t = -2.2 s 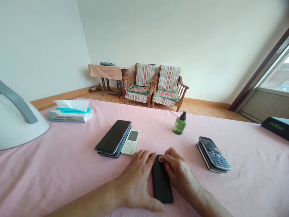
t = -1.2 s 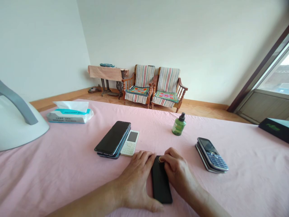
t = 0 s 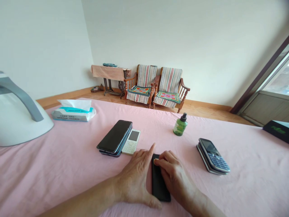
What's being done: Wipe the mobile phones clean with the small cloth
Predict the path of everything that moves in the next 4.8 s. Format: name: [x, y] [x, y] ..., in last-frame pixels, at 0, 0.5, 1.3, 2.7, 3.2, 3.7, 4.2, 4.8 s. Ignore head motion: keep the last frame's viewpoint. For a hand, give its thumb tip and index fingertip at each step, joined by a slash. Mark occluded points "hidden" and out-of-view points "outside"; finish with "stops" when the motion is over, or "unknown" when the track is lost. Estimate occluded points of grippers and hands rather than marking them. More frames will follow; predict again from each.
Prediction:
small yellow cloth: [156, 162] [155, 162] [159, 162] [157, 164] [158, 167] [162, 166] [160, 163] [161, 163]
left hand: [160, 208]/[156, 144] [162, 208]/[155, 144] [162, 208]/[155, 146] [163, 211]/[158, 157] stops
right hand: [164, 165]/[156, 171] [165, 167]/[157, 171] [168, 167]/[158, 167] [166, 170]/[157, 171] [166, 174]/[159, 175] [168, 172]/[160, 173] [167, 169]/[158, 168] [165, 170]/[157, 169]

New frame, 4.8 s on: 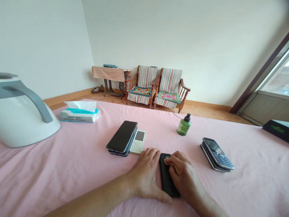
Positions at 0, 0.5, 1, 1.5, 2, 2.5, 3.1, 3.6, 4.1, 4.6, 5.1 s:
black keypad phone: [169, 175] [168, 176] [168, 175] [168, 176] [170, 175] [170, 175] [171, 175] [170, 175] [170, 176] [170, 180] [170, 183]
small yellow cloth: [168, 162] [165, 169] [166, 167] [165, 170] [171, 164] [171, 168] [180, 188] [187, 197] [171, 172] [169, 167] [170, 168]
left hand: [174, 205]/[165, 155] [172, 206]/[164, 154] [173, 205]/[165, 155] [173, 205]/[165, 156] [173, 206]/[165, 154] [175, 206]/[166, 156] [175, 207]/[167, 154] [175, 208]/[167, 155] [173, 207]/[166, 154] [172, 212]/[168, 158] [171, 214]/[167, 159]
right hand: [173, 167]/[164, 167] [172, 172]/[165, 173] [172, 170]/[166, 172] [173, 174]/[165, 175] [179, 170]/[170, 171] [179, 173]/[171, 175] [186, 185]/[178, 193] [188, 193]/[180, 204] [180, 176]/[169, 176] [175, 170]/[169, 170] [177, 175]/[170, 175]

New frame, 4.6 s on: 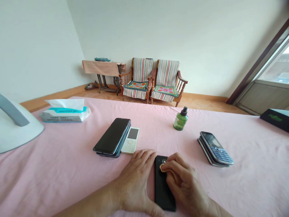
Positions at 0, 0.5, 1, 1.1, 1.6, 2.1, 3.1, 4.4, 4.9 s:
black keypad phone: [164, 183] [164, 186] [164, 186] [163, 185] [165, 187] [163, 185] [163, 182] [163, 174] [163, 174]
small yellow cloth: [163, 168] [165, 169] [165, 172] [164, 172] [165, 171] [160, 186] [158, 195] [180, 187] [182, 198]
left hand: outside/[162, 157] outside/[161, 159] outside/[161, 159] outside/[161, 158] outside/[163, 161] outside/[164, 162] outside/[164, 162] [163, 206]/[159, 151] [163, 208]/[159, 151]
right hand: [170, 171]/[163, 172] [172, 175]/[164, 176] [172, 176]/[164, 177] [172, 177]/[164, 178] [172, 176]/[164, 176] [170, 187]/[159, 190] [174, 204]/[157, 212] [179, 180]/[171, 184] [185, 193]/[172, 199]

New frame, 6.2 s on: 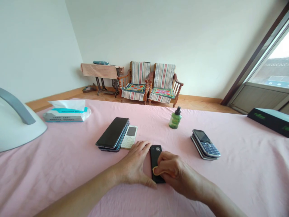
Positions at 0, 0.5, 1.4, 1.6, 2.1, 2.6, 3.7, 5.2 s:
small yellow cloth: [157, 172] [166, 182] [173, 169] [173, 161] [169, 174] [161, 150] [162, 151] [164, 148]
right hand: [166, 173]/[156, 180] [174, 185]/[163, 195] [169, 164]/[163, 166] [169, 152]/[165, 153] [172, 174]/[163, 180] [165, 152]/[157, 153] [164, 153]/[158, 155] [166, 148]/[160, 149]

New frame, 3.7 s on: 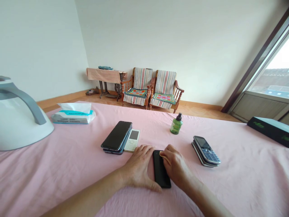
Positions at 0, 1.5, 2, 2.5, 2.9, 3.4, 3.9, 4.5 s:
small yellow cloth: [163, 156] [165, 152] [158, 152] [157, 151] [163, 179] [172, 151] [171, 173] [182, 171]
right hand: [166, 157]/[160, 159] [168, 152]/[162, 153] [161, 152]/[154, 154] [161, 153]/[153, 157] [172, 182]/[158, 188] [170, 151]/[165, 151] [173, 176]/[168, 180] [171, 162]/[170, 164]

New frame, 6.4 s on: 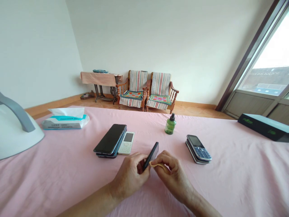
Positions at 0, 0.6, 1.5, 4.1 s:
black keypad phone: [151, 157] [156, 160] [157, 168] hidden
small yellow cloth: [160, 167] [169, 168] [170, 164] [210, 156]
left hand: [149, 167]/[151, 166] [153, 165]/[153, 152] [154, 161]/[155, 163] unknown
right hand: [157, 164]/[152, 165] [163, 153]/[162, 157] [165, 150]/[164, 152] [204, 140]/[202, 138]

